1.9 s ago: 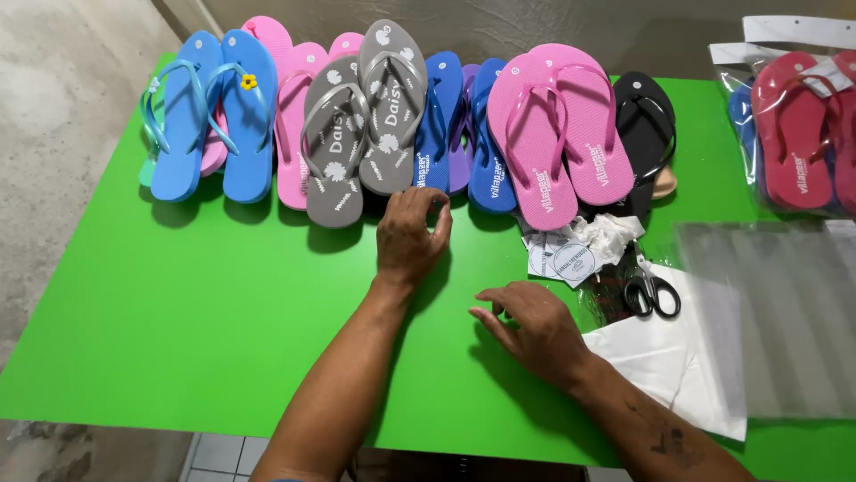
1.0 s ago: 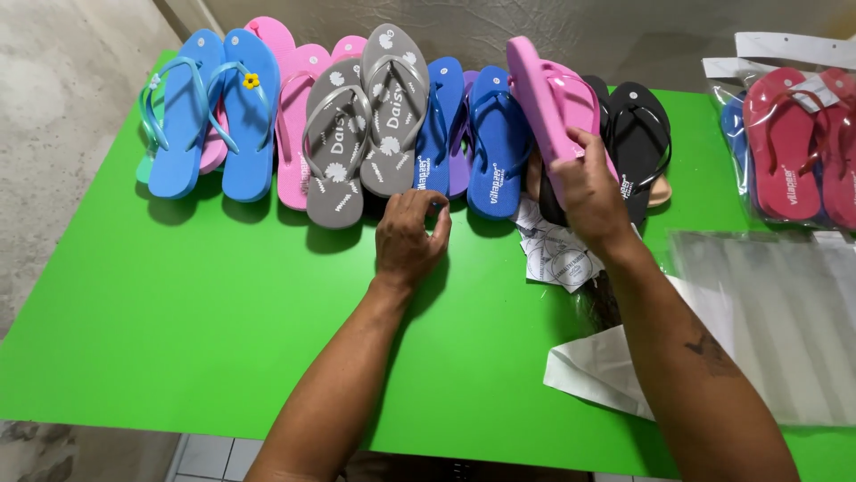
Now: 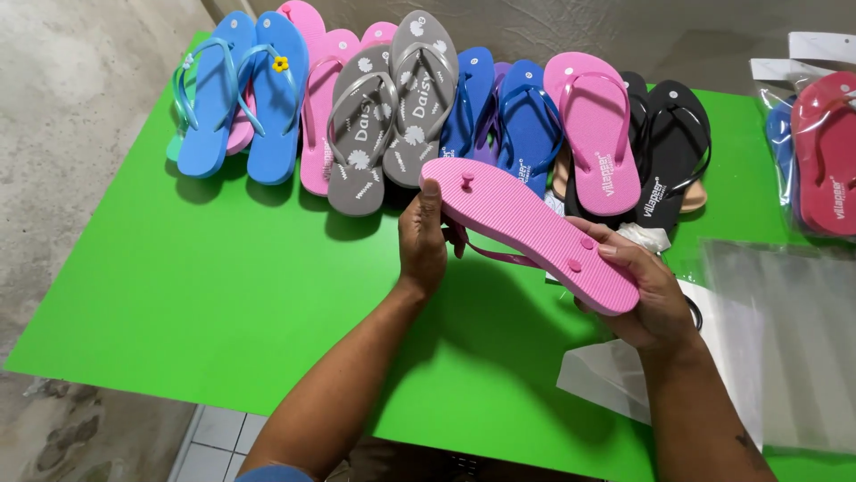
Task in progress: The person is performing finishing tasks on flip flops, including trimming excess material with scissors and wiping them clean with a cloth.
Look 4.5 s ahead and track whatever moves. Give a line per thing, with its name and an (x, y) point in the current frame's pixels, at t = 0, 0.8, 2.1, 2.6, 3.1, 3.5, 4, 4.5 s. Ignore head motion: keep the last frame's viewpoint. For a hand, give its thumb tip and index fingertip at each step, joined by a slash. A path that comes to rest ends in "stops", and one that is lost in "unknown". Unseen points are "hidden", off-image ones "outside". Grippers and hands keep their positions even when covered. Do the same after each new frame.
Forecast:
pink flip flop: (530, 230) (488, 283) (477, 271) (477, 271) (494, 293) (507, 278) (494, 265) (493, 264)
black-handled scissors: (687, 308) (687, 308) (527, 246) (531, 248) (548, 261) (561, 253) (564, 254) (540, 270)
left hand: (428, 186)/(461, 218) (484, 208)/(485, 227) (535, 266)/(543, 266) (535, 267)/(533, 252) (500, 249)/(458, 188) (520, 265)/(497, 181) (523, 255)/(496, 181) (521, 249)/(490, 176)
right hand: (609, 253)/(568, 220) (660, 229)/(661, 225) (544, 271)/(557, 264) (534, 279)/(544, 273) (514, 285)/(533, 264) (534, 275)/(544, 260) (535, 271)/(542, 277) (531, 284)/(537, 303)

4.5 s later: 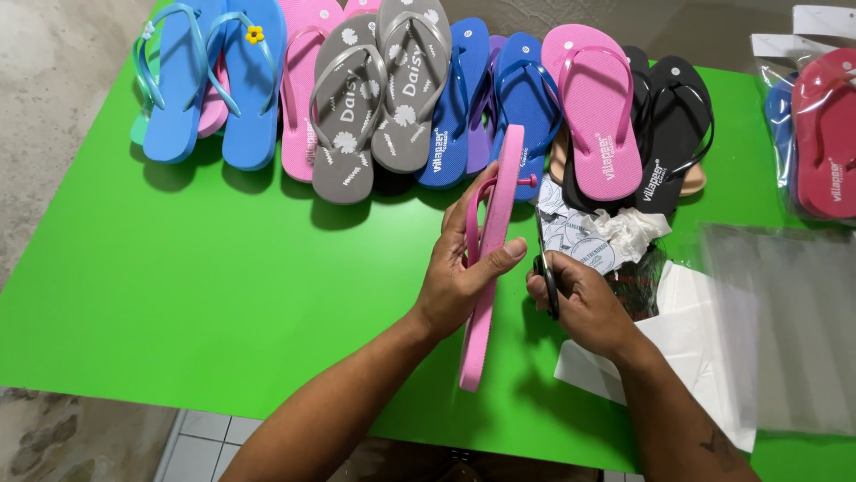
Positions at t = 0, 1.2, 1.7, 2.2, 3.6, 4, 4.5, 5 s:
pink flip flop: (492, 257) (497, 265) (491, 258) (503, 249) (521, 281) (518, 286) (495, 297) (464, 297)
black-handled scissors: (544, 265) (544, 257) (544, 259) (578, 241) (616, 254) (619, 251) (608, 247) (581, 282)
left hand: (524, 242)/(488, 161) (533, 248)/(500, 167) (522, 240)/(483, 165) (506, 224)/(499, 205) (515, 220)/(506, 294) (534, 223)/(531, 291) (519, 263)/(511, 278) (502, 280)/(501, 272)
right hand: (530, 275)/(535, 293) (528, 269)/(538, 293) (525, 274)/(537, 293) (546, 255)/(555, 252) (576, 288)/(572, 248) (575, 284)/(578, 238) (582, 267)/(608, 259) (581, 320)/(622, 292)

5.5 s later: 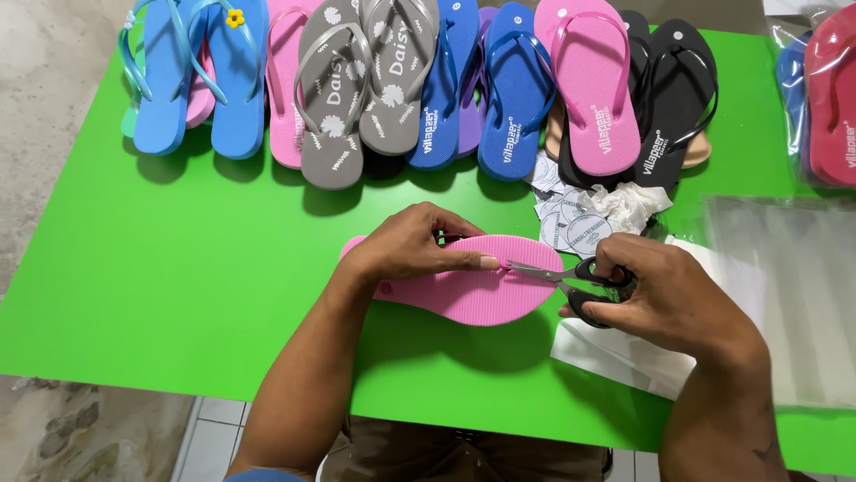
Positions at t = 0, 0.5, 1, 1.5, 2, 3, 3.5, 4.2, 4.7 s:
pink flip flop: (455, 284) (454, 283) (457, 273) (467, 226) (456, 232) (463, 247) (455, 258) (513, 287) (543, 280)
black-handled scissors: (568, 278) (563, 283) (571, 265) (575, 226) (549, 246) (590, 226) (602, 219) (576, 220) (582, 210)
left hand: (495, 266)/(490, 249) (493, 266)/(489, 248) (496, 247)/(492, 241) (483, 204)/(464, 182) (477, 229)/(457, 203) (471, 194)/(445, 159) (448, 201)/(456, 191) (513, 226)/(494, 182) (552, 285)/(518, 191)
right hand: (579, 308)/(617, 289) (576, 311)/(614, 292) (581, 298)/(614, 292) (544, 250)/(572, 254) (543, 276)/(571, 266) (560, 239)/(586, 255) (573, 230)/(581, 255) (547, 235)/(556, 245) (548, 222)/(547, 237)

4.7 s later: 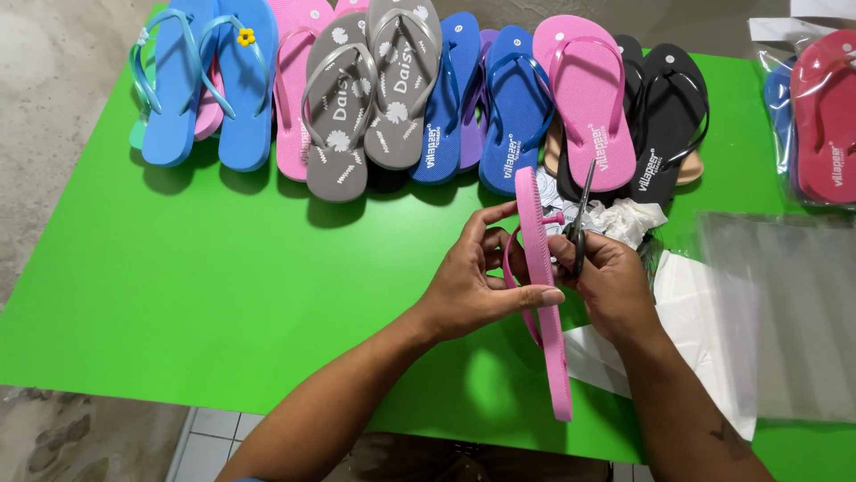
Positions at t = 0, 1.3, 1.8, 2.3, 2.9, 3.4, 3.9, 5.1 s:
pink flip flop: (543, 292) (465, 245) (463, 245) (449, 223) (448, 228) (450, 232) (441, 194) (497, 269)
black-handled scissors: (580, 225) (601, 232) (594, 235) (553, 256) (545, 261) (549, 263) (580, 244) (555, 244)
left hand: (552, 298)/(519, 205) (484, 249)/(505, 212) (519, 250)/(502, 213) (495, 220)/(479, 183) (495, 220)/(482, 189) (498, 222)/(486, 197) (470, 193)/(435, 148) (492, 198)/(494, 203)
right hand: (547, 236)/(547, 251) (551, 248)/(561, 224) (546, 248)/(551, 236) (560, 283)/(583, 281) (551, 287)/(576, 286) (553, 289)/(577, 289) (552, 266)/(571, 271) (526, 264)/(536, 267)

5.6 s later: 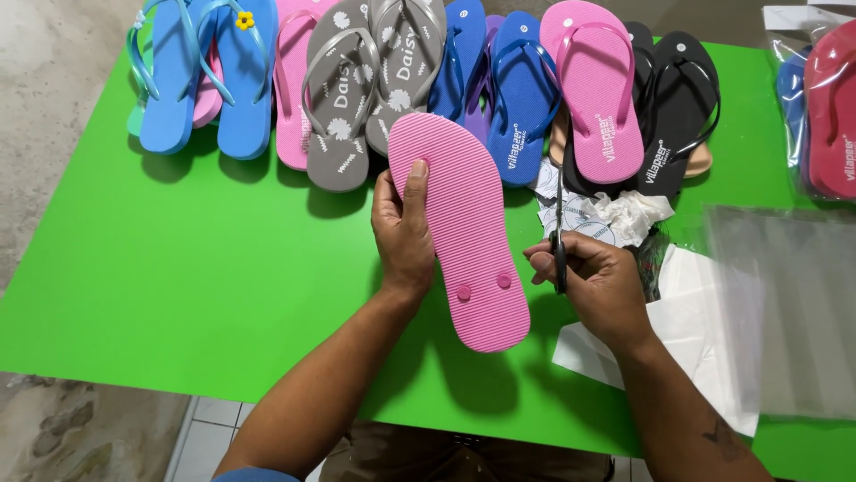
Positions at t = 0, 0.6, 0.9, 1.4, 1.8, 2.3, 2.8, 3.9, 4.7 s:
pink flip flop: (464, 230) (465, 224) (470, 213) (477, 230) (503, 243) (514, 260) (518, 266) (461, 226) (470, 226)
black-handled scissors: (559, 237) (548, 248) (548, 252) (530, 285) (594, 225) (614, 220) (603, 221) (617, 215) (558, 233)
left hand: (424, 160)/(426, 173) (425, 162)/(421, 172) (419, 163)/(391, 152) (497, 224)/(450, 150) (512, 240)/(517, 186) (515, 251)/(518, 251) (519, 250)/(527, 234) (454, 173)/(473, 184) (434, 175)/(466, 172)
right hand: (532, 257)/(532, 254) (525, 269)/(523, 271) (523, 272)/(532, 267) (503, 303)/(508, 289) (560, 235)/(567, 225) (577, 234)/(575, 232) (570, 235)/(573, 236) (583, 227)/(582, 237) (531, 250)/(538, 254)

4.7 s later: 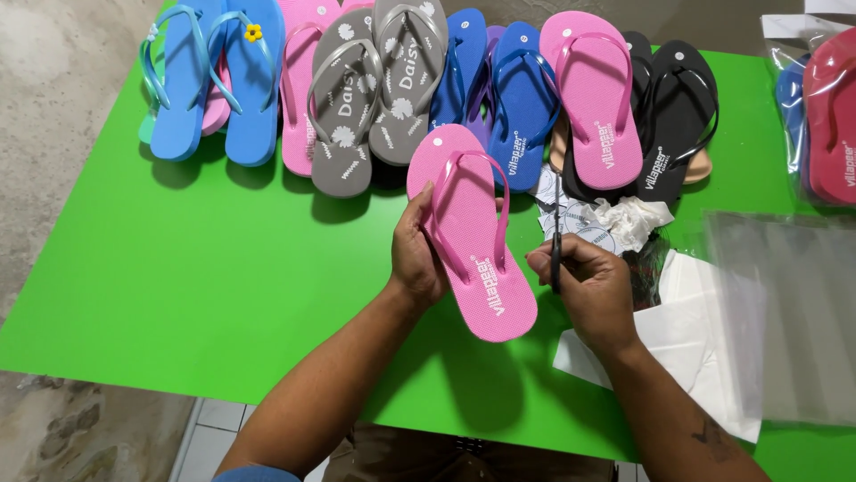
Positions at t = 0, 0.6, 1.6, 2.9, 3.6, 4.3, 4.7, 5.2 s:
pink flip flop: (469, 233) (483, 242) (505, 271) (518, 289) (526, 274) (493, 270) (479, 261) (494, 264)
black-handled scissors: (556, 240) (564, 234) (572, 266) (590, 241) (615, 241) (609, 223) stops
left hand: (434, 183)/(466, 180) (468, 211)/(482, 211) (511, 231)/(510, 240) (510, 220)/(512, 239) (523, 249)/(541, 242) (475, 199)/(514, 219) (451, 191)/(517, 194) (456, 205)/(491, 211)
right hand: (530, 257)/(537, 261) (536, 254)/(539, 250) (536, 274)/(554, 261) (563, 242)/(583, 246) (577, 236)/(589, 242) (580, 228)/(587, 242) stops

